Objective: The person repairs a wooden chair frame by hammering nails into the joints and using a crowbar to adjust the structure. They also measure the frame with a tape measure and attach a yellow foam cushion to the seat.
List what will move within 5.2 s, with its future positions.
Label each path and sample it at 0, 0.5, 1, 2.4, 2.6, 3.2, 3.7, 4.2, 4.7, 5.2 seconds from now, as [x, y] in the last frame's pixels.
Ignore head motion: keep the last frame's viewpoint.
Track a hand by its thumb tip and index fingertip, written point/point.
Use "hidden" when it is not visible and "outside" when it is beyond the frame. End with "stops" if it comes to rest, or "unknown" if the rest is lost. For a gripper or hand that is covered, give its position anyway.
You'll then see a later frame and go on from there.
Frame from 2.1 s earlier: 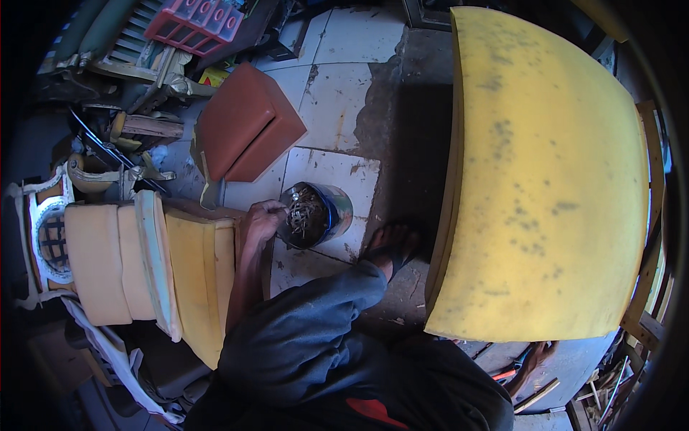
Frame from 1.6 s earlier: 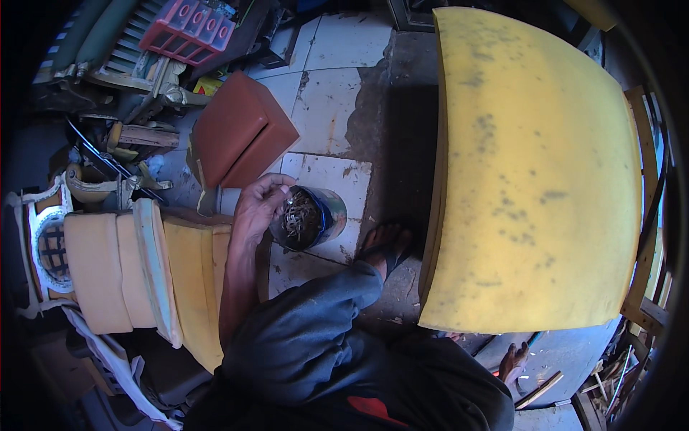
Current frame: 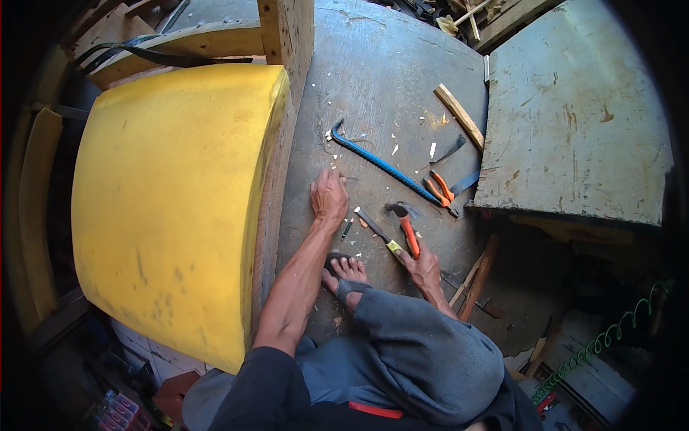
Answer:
claw hammer with orange handle: [408, 230] [430, 205] [355, 201] [354, 200] [353, 201] [355, 196] [354, 194] [350, 189] stops
metal nail: [350, 179] [328, 184] [333, 185] [336, 183] [336, 188] [335, 182] stops
chisel with yellow-green handle: [382, 235] [421, 214] [425, 222] stops
pincers with long cream handles: [434, 238] [451, 225] [446, 243] stops
left hand: [343, 180]/[340, 179] [321, 185]/[318, 183] [325, 189]/[324, 186] [326, 188]/[326, 184] [326, 190]/[326, 186] [324, 184]/[321, 184] stops
right hand: [404, 249]/[415, 243] [425, 224]/[433, 219] [368, 226]/[373, 217] [365, 223]/[374, 221] [366, 224]/[376, 221] [369, 217]/[377, 214] [364, 219]/[374, 215] [366, 213]/[374, 211] stops

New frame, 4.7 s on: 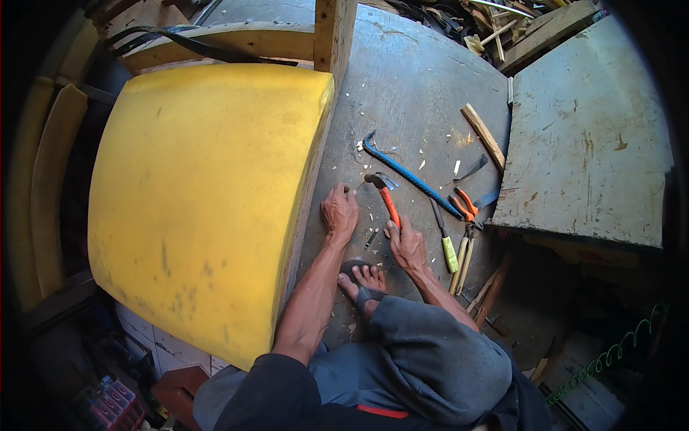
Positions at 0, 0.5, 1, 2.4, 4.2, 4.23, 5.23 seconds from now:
claw hammer with orange handle: [386, 199] [389, 199] [385, 199] [392, 202] [378, 196] [373, 195] [381, 123]
metal nail: [356, 189] [358, 190] [362, 187] [360, 188] [415, 101] [419, 92] hidden
left hand: [350, 191]/[347, 188] [352, 192]/[348, 192] [357, 194]/[351, 196] [354, 192]/[348, 194] [418, 113]/[413, 106] [425, 97]/[421, 91] outside
right hand: [390, 224]/[397, 222] [392, 223]/[398, 221] [390, 223]/[398, 220] [395, 225]/[402, 224] [375, 219]/[377, 216] [372, 218]/[373, 214] [376, 155]/[375, 147]

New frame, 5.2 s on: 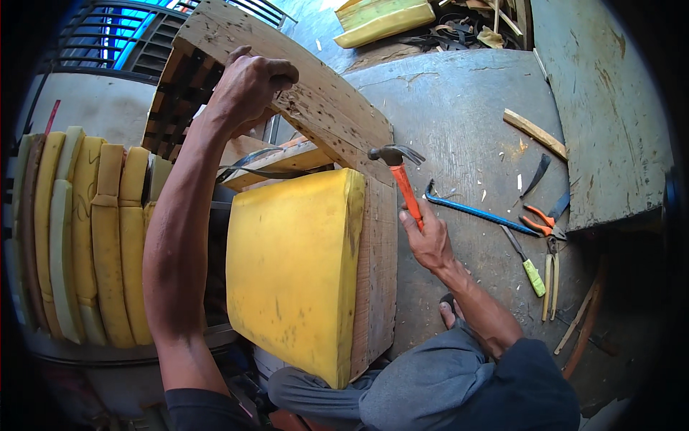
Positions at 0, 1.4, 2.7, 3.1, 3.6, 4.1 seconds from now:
claw hammer with orange handle: [404, 185] [333, 124] [326, 130] [354, 94] [449, 128] [438, 239]
left hand: [287, 78]/[292, 77] [263, 130]/[249, 114] [263, 118]/[257, 107] [260, 122]/[258, 112] [262, 118]/[257, 106] [265, 118]/[257, 103]
right hand: [405, 213]/[409, 205] [344, 140]/[350, 150] [360, 135]/[361, 142] [383, 107]/[376, 130] [426, 125]/[396, 135] [440, 253]/[439, 261]

